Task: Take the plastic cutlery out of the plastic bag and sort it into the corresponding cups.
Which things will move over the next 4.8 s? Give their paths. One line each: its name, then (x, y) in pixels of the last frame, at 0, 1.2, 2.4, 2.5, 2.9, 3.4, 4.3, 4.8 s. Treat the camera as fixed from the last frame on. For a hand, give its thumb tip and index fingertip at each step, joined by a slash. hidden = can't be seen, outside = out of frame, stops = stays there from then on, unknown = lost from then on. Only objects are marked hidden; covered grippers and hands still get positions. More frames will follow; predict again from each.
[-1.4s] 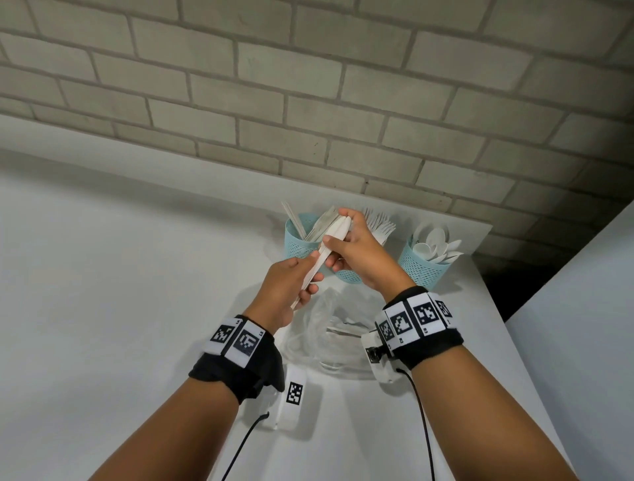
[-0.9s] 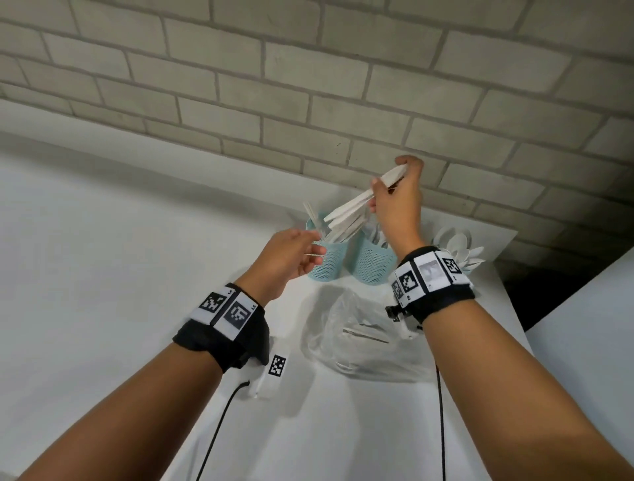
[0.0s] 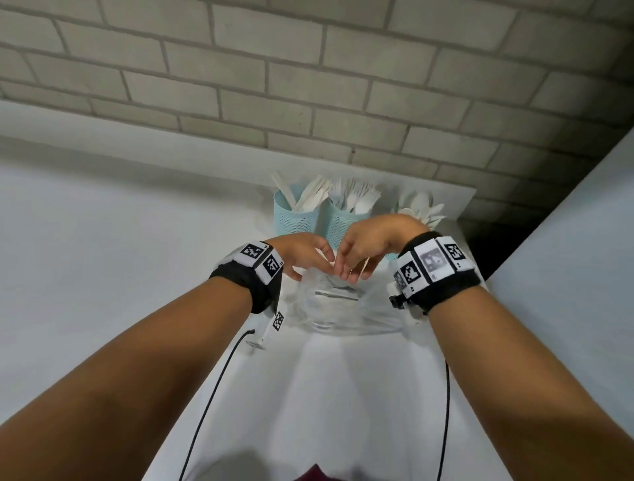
clear plastic bag: (347, 303) (362, 327) (372, 313) stops
bunch of white plastic cutlery: hidden hidden (377, 244) (378, 244) (363, 246) (362, 257) (353, 252) (354, 256)
pair of white plastic knives: hidden hidden hidden hidden hidden hidden (381, 238) (395, 235)
left hand: (335, 275)/(334, 264) (333, 284)/(349, 267) (372, 245)/(367, 227) (378, 238)/(382, 249) (364, 239)/(376, 249) (369, 252)/(376, 255) (358, 252)/(368, 249) (362, 257)/(368, 252)
right hand: (348, 270)/(340, 276) (330, 312)/(334, 285) (368, 232)/(364, 232) (368, 228)/(364, 227) (360, 222)/(352, 224) (367, 221)/(349, 246) (371, 233)/(367, 232) (398, 216)/(385, 224)

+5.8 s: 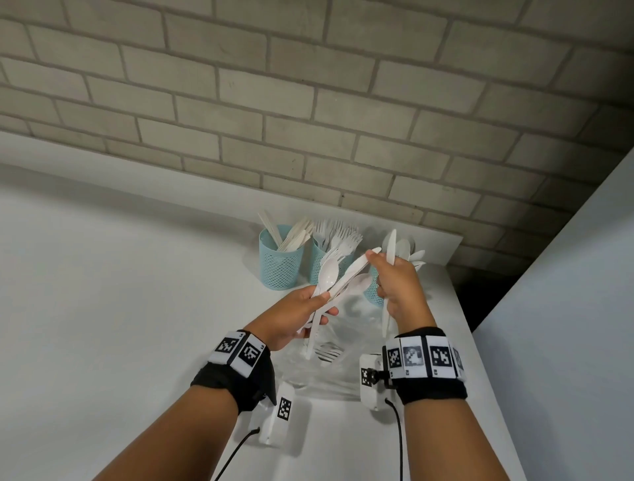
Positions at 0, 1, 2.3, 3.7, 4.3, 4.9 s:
bunch of white plastic cutlery: (323, 293) (309, 292) (274, 258) (330, 269) (334, 267) (341, 241)
pair of white plastic knives: (388, 270) (350, 259) hidden hidden hidden hidden
white plastic spoons: hidden hidden (289, 237) (394, 256) (404, 252) hidden
left hand: (330, 289)/(339, 291) (314, 282)/(324, 282) (286, 257)/(292, 263) (329, 271)/(343, 273) (333, 270)/(348, 282) (313, 252)/(323, 273)
right hand: (368, 251)/(368, 262) (348, 242)/(341, 237) (278, 221)/(300, 196) (405, 239)/(400, 237) (325, 257)/(324, 244) (344, 217)/(350, 222)

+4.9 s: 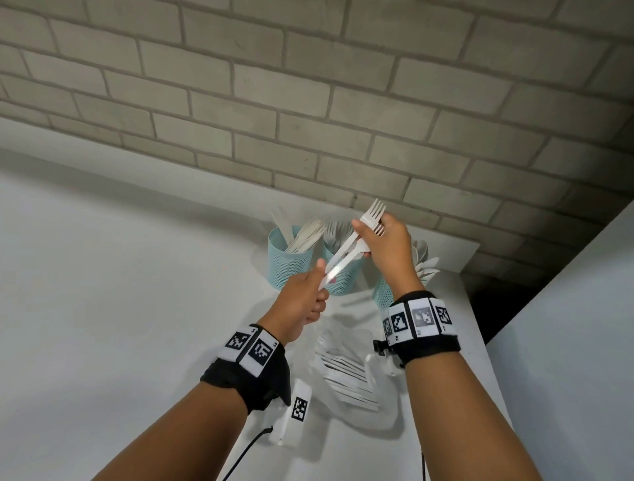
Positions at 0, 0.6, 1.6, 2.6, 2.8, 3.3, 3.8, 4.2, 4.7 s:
clear plastic bag: (349, 379) (349, 379) (339, 372) (333, 378) (331, 376) (327, 382) (323, 385) (323, 374) (326, 378)
bunch of white plastic cutlery: hidden hidden hidden hidden hidden (323, 355) (326, 345) (347, 341) (342, 302)
left hand: (322, 256)/(332, 278) (323, 264)/(333, 293) (300, 335)/(316, 326) (305, 343)/(328, 318) (301, 343)/(329, 320) (299, 341)/(327, 323) (295, 337)/(320, 318) (289, 336)/(309, 314) (341, 287)/(363, 308)
right hand: (356, 221)/(362, 226) (342, 242)/(343, 247) (352, 227)/(353, 211) (319, 369)/(327, 344) (325, 371)/(329, 357) (324, 371)/(333, 366) (324, 363)/(330, 349) (340, 353)/(332, 353) (329, 280)/(322, 285)

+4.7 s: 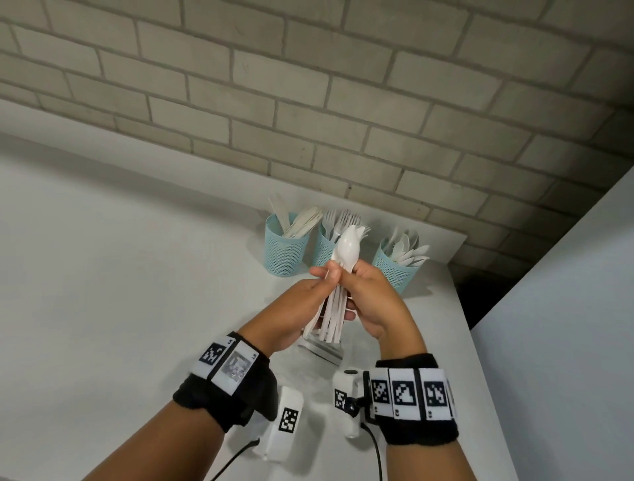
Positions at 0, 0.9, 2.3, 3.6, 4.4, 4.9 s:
bunch of white plastic cutlery: (339, 281) (327, 274) (324, 267) (318, 248) (288, 224) (302, 218)
white plastic spoon: hidden (338, 271) (345, 280) (407, 242) hidden hidden
left hand: (338, 265)/(358, 287) (331, 286)/(338, 287) (327, 274)/(337, 280) (309, 251)/(329, 270) (278, 300)/(305, 307) (290, 301)/(296, 301)
right hand: (327, 260)/(320, 264) (332, 255)/(342, 244) (353, 264)/(357, 246) (312, 232)/(310, 226) (300, 216)/(289, 210) (308, 295)/(298, 305)

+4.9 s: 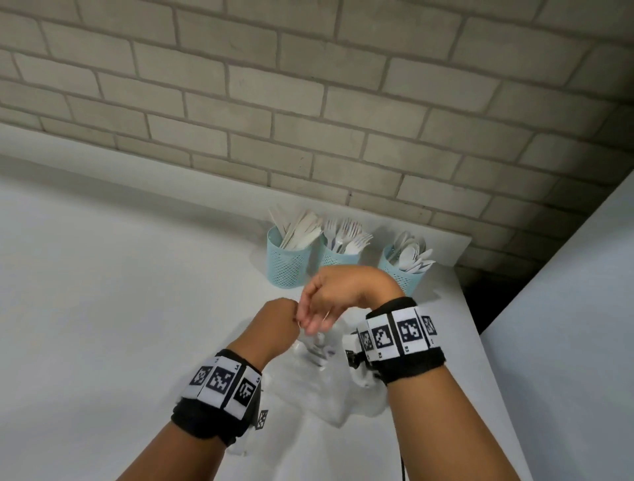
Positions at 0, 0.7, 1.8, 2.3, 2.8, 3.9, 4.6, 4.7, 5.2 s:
clear plastic bag: (322, 377) (306, 373) (314, 372) (321, 373) (328, 366) (331, 375) stops
bunch of white plastic cutlery: hidden hidden (324, 341) (335, 345) (361, 328) (321, 294) (334, 278) (332, 276) (328, 272)
white plastic spoon: hidden hidden hidden hidden hidden (337, 299) (356, 289) (356, 292) (417, 244)
left hand: (294, 315)/(301, 315) (289, 335)/(314, 310) (290, 329)/(312, 309) (284, 333)/(315, 320) (285, 341)/(306, 315) (326, 306)/(342, 310) (329, 303)/(340, 301) (329, 301)/(341, 299) (325, 304)/(338, 283)
right hand: (312, 310)/(301, 321) (309, 347)/(311, 344) (322, 358)/(324, 345) (327, 362)/(337, 358) (341, 349)/(348, 344) (345, 279)/(342, 259) (363, 258)/(372, 256) (367, 259)/(371, 257) (427, 221)/(425, 218)

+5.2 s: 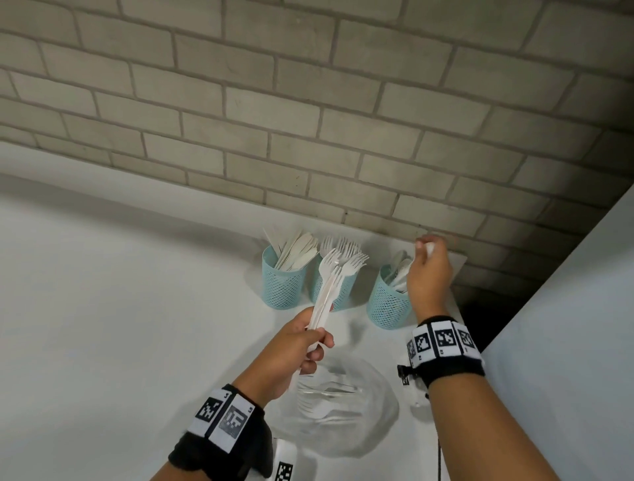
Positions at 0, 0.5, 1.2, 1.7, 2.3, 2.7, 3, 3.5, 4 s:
clear plastic bag: (335, 402) (335, 402) (335, 402) (335, 402) (335, 402) (335, 402) (335, 402) (317, 413) (311, 392)
bunch of white plastic cutlery: (325, 296) (329, 304) (335, 303) (373, 233) (337, 245) hidden hidden hidden hidden
white plastic knife: hidden (309, 314) (305, 324) (294, 314) (294, 293) (305, 274) (311, 244) (295, 253) hidden
left hand: (321, 329)/(335, 307) (319, 312)/(340, 320) (317, 321)/(334, 332) (292, 295)/(314, 306) (294, 296)/(302, 298) (299, 300)/(302, 303) (299, 362)/(305, 335) (308, 366)/(302, 352) (293, 362)/(314, 335)
right hand: (424, 243)/(422, 240) (360, 253)/(361, 242) (342, 275)/(338, 271) (397, 209)/(391, 208) (332, 245)/(338, 225) (311, 237)/(310, 239) (338, 214)/(325, 219) (317, 251)/(305, 251) (314, 392)/(315, 373)

